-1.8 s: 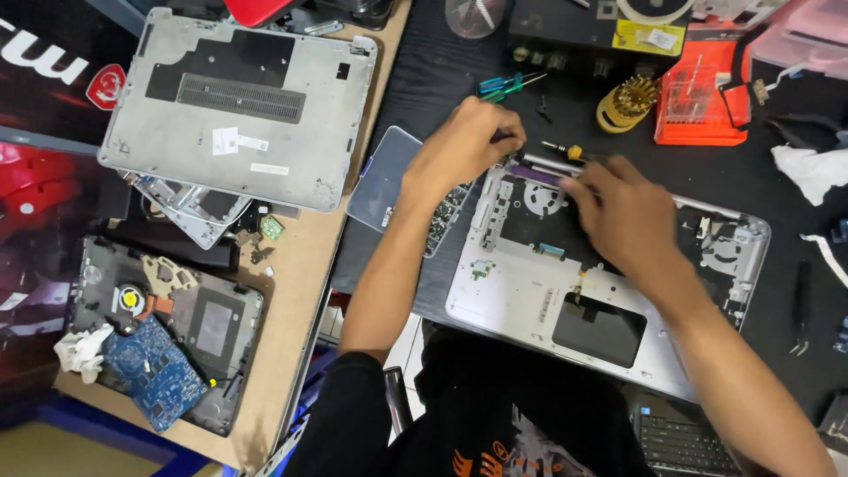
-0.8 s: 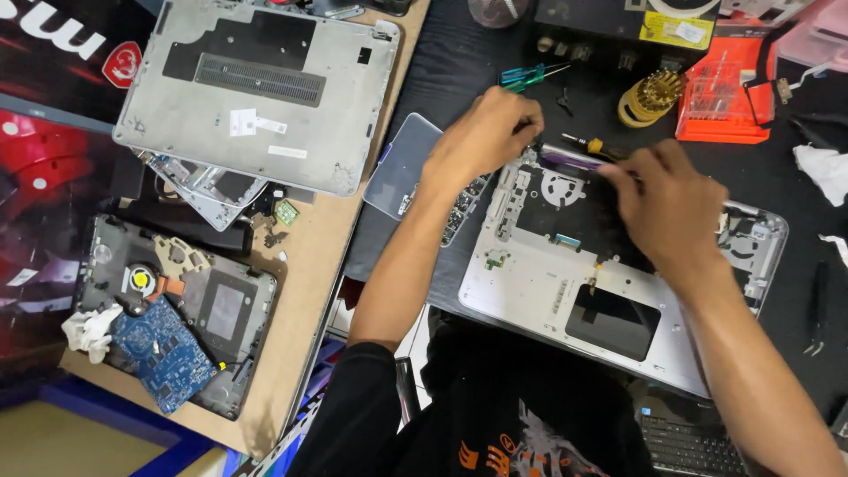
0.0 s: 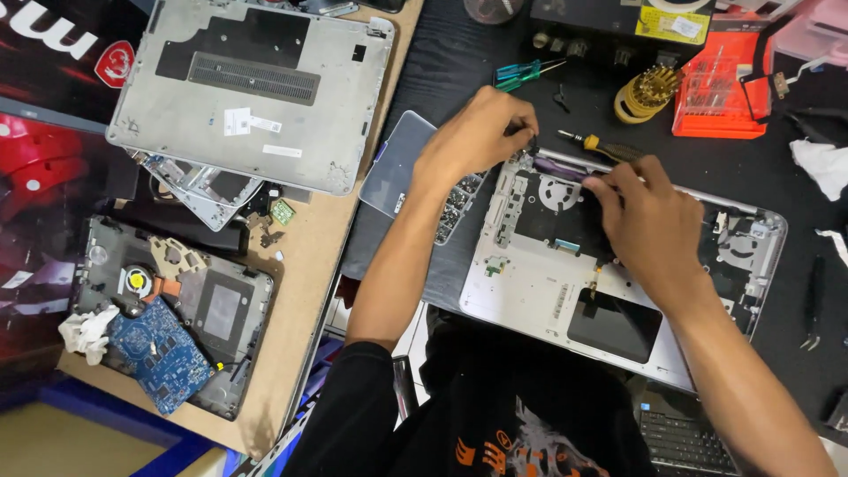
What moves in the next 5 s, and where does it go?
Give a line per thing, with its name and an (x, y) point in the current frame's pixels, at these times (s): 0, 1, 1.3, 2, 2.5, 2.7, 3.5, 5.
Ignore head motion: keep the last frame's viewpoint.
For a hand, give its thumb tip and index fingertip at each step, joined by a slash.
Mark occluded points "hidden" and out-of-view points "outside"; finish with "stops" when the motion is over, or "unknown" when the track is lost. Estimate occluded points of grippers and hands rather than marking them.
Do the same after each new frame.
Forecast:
purple toothbrush: (580, 176) (564, 180) (561, 174) (563, 147) (562, 150) (573, 145) (568, 173) (594, 176)
left hand: (528, 131)/(537, 138) (536, 144)/(546, 142) (539, 142)/(544, 145) (536, 142)/(543, 144) (534, 140)/(538, 142) (534, 138)/(539, 140) (536, 141)/(538, 148) (533, 149)/(532, 155)
right hand: (590, 177)/(613, 186) (575, 177)/(589, 178) (569, 166)/(587, 175) (576, 134)/(591, 138) (570, 138)/(584, 143) (583, 134)/(602, 138) (573, 164)/(588, 165) (606, 169)/(626, 174)

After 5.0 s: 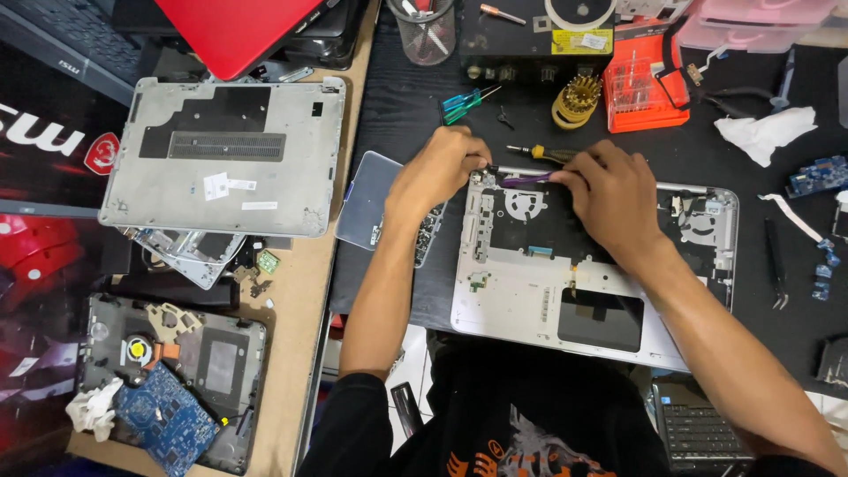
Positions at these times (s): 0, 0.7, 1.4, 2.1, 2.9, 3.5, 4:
purple toothbrush: (545, 179) (546, 176) (534, 168) (755, 179) (750, 222) (806, 242) (772, 310)
left hand: (485, 165)/(486, 170) (484, 166)/(485, 171) (482, 166)/(486, 168) (488, 163)/(498, 162) (526, 167)/(527, 167) (547, 193)/(545, 174) (648, 309)/(668, 308)
right hand: (554, 171)/(572, 172) (553, 170)/(575, 165) (544, 159)/(560, 161) (780, 174)/(790, 187) (771, 221)/(781, 227) (830, 240)/(843, 247) (794, 309)/(785, 305)

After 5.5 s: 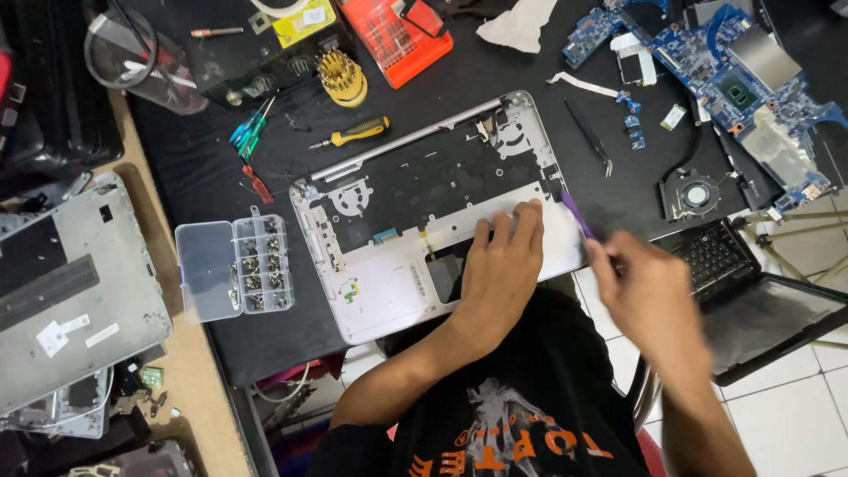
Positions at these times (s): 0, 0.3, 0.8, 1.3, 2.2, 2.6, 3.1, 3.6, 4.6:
purple toothbrush: (586, 231) (590, 235) (571, 217) (558, 175) (553, 164) (547, 156) (444, 143) (356, 284) (329, 177)
left hand: (528, 229)/(533, 198) (522, 238)/(533, 197) (526, 236)/(529, 204) (527, 239)/(531, 201) (523, 232)/(523, 207) (525, 232)/(523, 205) (498, 270)/(507, 255) (332, 341)/(321, 319) (337, 343)/(323, 290)
right hand: (589, 252)/(598, 266) (595, 253)/(605, 267) (571, 236)/(589, 252) (562, 187)/(581, 208) (563, 173)/(572, 196) (556, 165)/(584, 190) (458, 150)/(471, 152) (368, 274)/(359, 269) (343, 145)/(335, 162)

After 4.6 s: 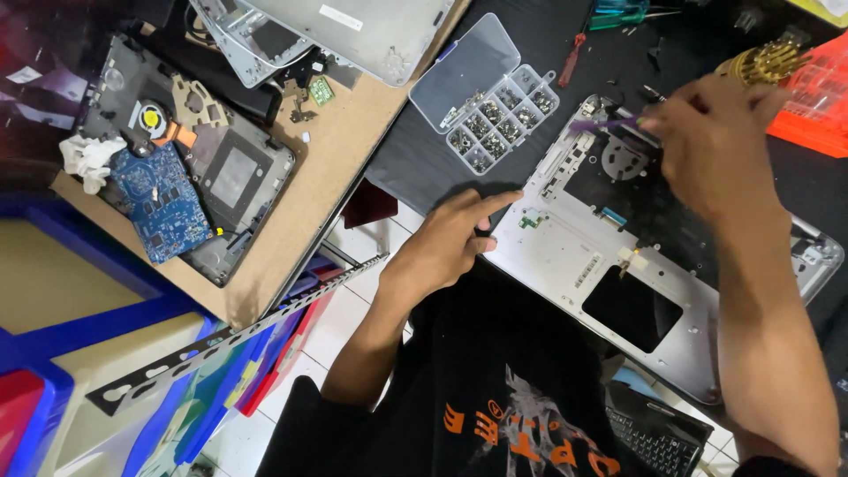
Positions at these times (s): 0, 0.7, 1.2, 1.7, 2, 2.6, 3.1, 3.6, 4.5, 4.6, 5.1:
purple toothbrush: (620, 123) (605, 123) (619, 105) (644, 106) (607, 142) (607, 137) (608, 163) (615, 143) (665, 162) (653, 154) (665, 154)
left hand: (474, 239)/(520, 196) (474, 238)/(524, 176) (476, 239)/(542, 175) (476, 239)/(546, 170) (488, 245)/(538, 175) (487, 245)/(538, 176) (486, 247)/(531, 185) (487, 248)/(533, 187) (479, 235)/(539, 173) (468, 231)/(541, 172) (482, 228)/(536, 184)
right hand: (668, 116)/(647, 121) (631, 116)/(621, 107) (647, 89)/(642, 87) (675, 104)/(668, 102) (616, 155)/(620, 161) (606, 155)/(616, 166) (607, 187)/(616, 194) (622, 164)/(633, 170) (687, 175)/(689, 183) (671, 164)/(672, 175) (684, 166)/(691, 176)

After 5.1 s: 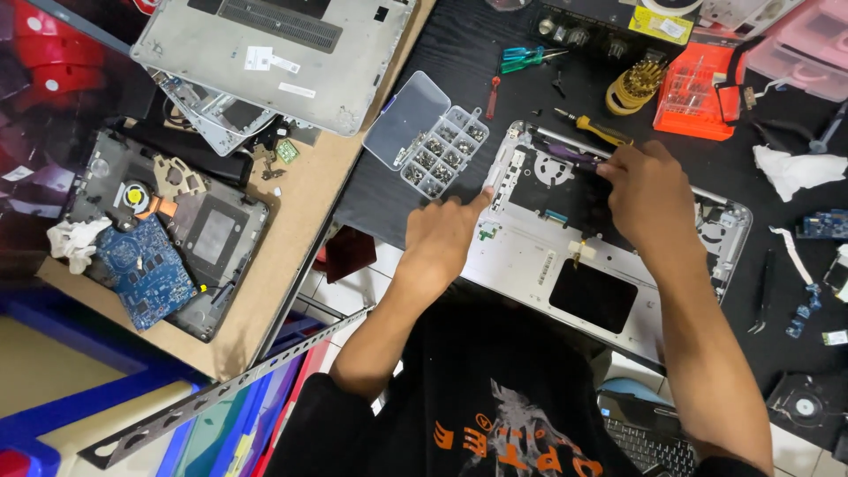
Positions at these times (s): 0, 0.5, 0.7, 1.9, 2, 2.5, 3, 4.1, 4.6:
purple toothbrush: (590, 159) (558, 148) (585, 160) (570, 146) (559, 170) (565, 175) (538, 205) (560, 255) (565, 279)
left hand: (447, 244)/(487, 199) (447, 247)/(485, 205) (446, 245)/(485, 202) (455, 260)/(484, 199) (455, 259)/(484, 199) (455, 257)/(488, 191) (454, 263)/(481, 203) (454, 264)/(481, 203) (451, 254)/(487, 195)
right hand: (607, 166)/(615, 173) (572, 150)/(582, 155) (601, 163)/(609, 171) (583, 151)/(589, 157) (566, 177)/(570, 180) (577, 180)/(581, 176) (548, 206)/(560, 209) (573, 262)/(587, 267) (575, 292)/(576, 283)

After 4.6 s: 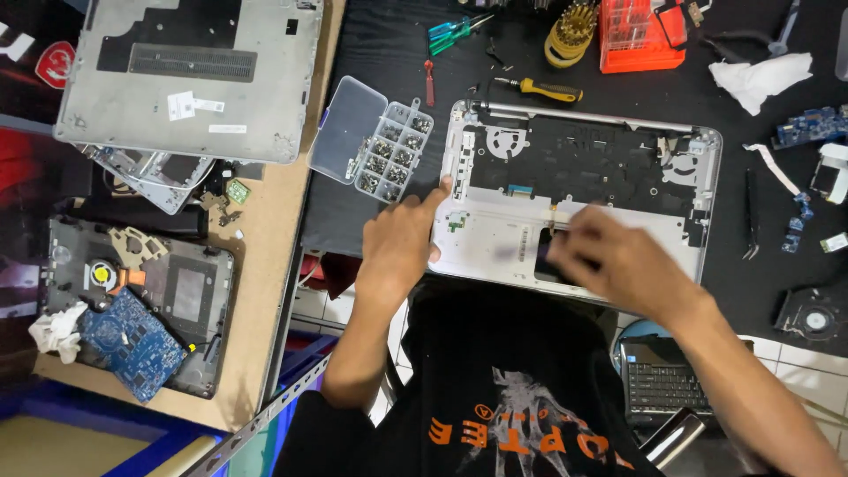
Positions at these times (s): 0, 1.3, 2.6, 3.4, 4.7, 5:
purple toothbrush: (541, 250) (609, 208) (674, 127) (714, 125) (560, 169) (559, 151)
left hand: (425, 252)/(446, 184) (509, 225)/(521, 187) (520, 220)/(525, 197) stops
right hand: (553, 262)/(554, 252) (622, 217)/(631, 209) (684, 137)/(709, 126) (722, 135)/(744, 134) (571, 165)/(591, 172) (569, 150)/(586, 153)

